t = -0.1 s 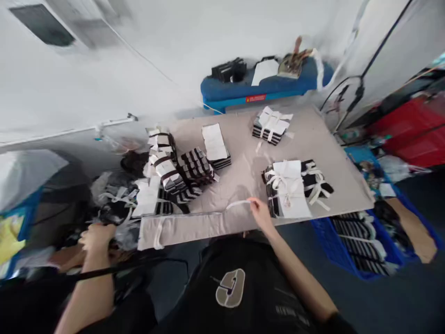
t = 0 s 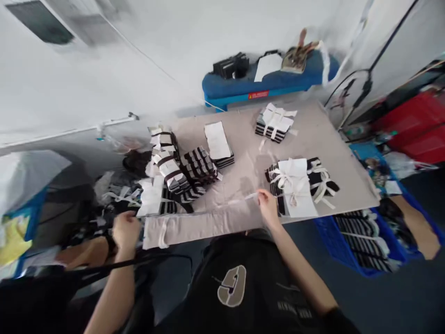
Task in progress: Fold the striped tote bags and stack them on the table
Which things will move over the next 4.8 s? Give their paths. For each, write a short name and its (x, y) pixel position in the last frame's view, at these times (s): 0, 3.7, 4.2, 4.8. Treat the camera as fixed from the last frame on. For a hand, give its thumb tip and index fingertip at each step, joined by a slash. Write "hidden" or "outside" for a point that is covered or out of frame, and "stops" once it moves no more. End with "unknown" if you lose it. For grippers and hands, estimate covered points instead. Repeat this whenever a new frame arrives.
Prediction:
stack of striped grey fabric pieces: (219, 147) (235, 185) (230, 203) (231, 205)
white paper sheet: (218, 140) (237, 175) (230, 203) (231, 205)
left hand: (137, 219)/(138, 214) (231, 178)/(233, 186) (216, 207)/(215, 204) (191, 219)/(187, 225)
right hand: (259, 196)/(254, 194) (240, 171)/(236, 173) (242, 192)/(240, 194) (252, 189)/(250, 191)

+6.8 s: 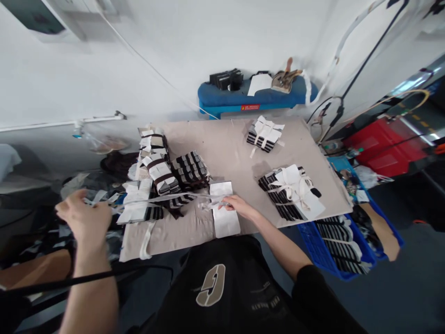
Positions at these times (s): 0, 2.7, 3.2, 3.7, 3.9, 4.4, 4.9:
long grey fabric strip: (174, 196) hidden outside outside hidden outside hidden
left hand: (107, 204)/(102, 190) (180, 200)/(183, 197) (326, 209)/(313, 215) outside/(426, 138) unknown

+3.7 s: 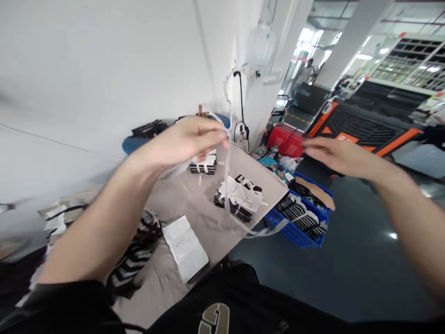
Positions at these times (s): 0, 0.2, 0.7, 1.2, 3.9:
long grey fabric strip: (228, 190) (242, 155) (253, 119) (251, 130) hidden
left hand: (231, 133)/(225, 148) (240, 115)/(236, 132) (186, 172)/(185, 175) (255, 181)/(262, 154) (173, 234)/(169, 232)
right hand: (289, 147)/(288, 143) (221, 173)/(220, 184) (287, 93)/(284, 112) (290, 45)/(277, 66) unknown

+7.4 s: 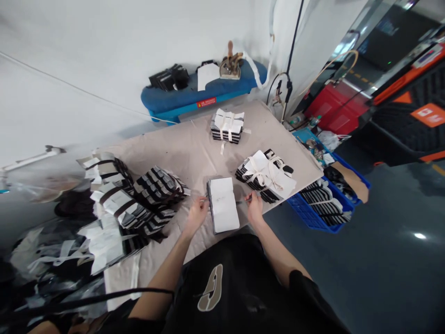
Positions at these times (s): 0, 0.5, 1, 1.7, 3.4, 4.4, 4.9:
long grey fabric strip: (241, 201) (223, 196) (203, 210) (199, 207) stops
left hand: (206, 204)/(206, 201) (203, 204)/(203, 205) (192, 213)/(191, 209) (186, 209)/(188, 215) (201, 211)/(201, 213) (206, 208)/(204, 205) (203, 207)/(203, 205)
right hand: (252, 190)/(251, 197) (227, 190)/(227, 202) (214, 199)/(214, 208) (220, 194)/(219, 202) (202, 203)/(208, 209) (200, 201)/(203, 210) (200, 202)/(201, 212)

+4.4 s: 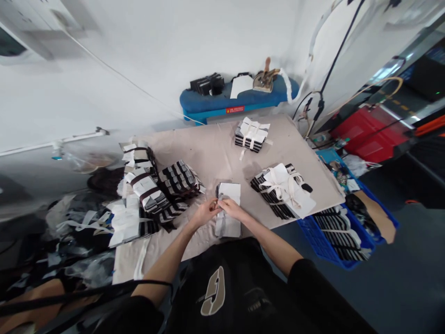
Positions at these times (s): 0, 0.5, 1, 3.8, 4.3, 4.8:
left hand: (220, 209)/(218, 206) (216, 207)/(216, 206) (206, 205)/(203, 215) (218, 214)/(221, 201) (221, 213)/(220, 205) unknown
right hand: (216, 201)/(216, 211) (215, 202)/(214, 212) (216, 201)/(215, 211) (217, 207)/(218, 215) (220, 201)/(218, 209) (219, 213)/(219, 211)

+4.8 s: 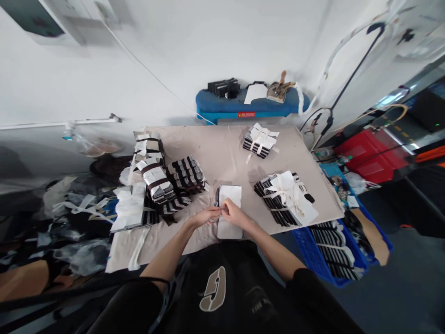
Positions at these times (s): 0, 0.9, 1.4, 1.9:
right hand: (222, 211)/(223, 209) (228, 221)/(227, 226) (241, 210)/(238, 207) (244, 201)/(238, 199)

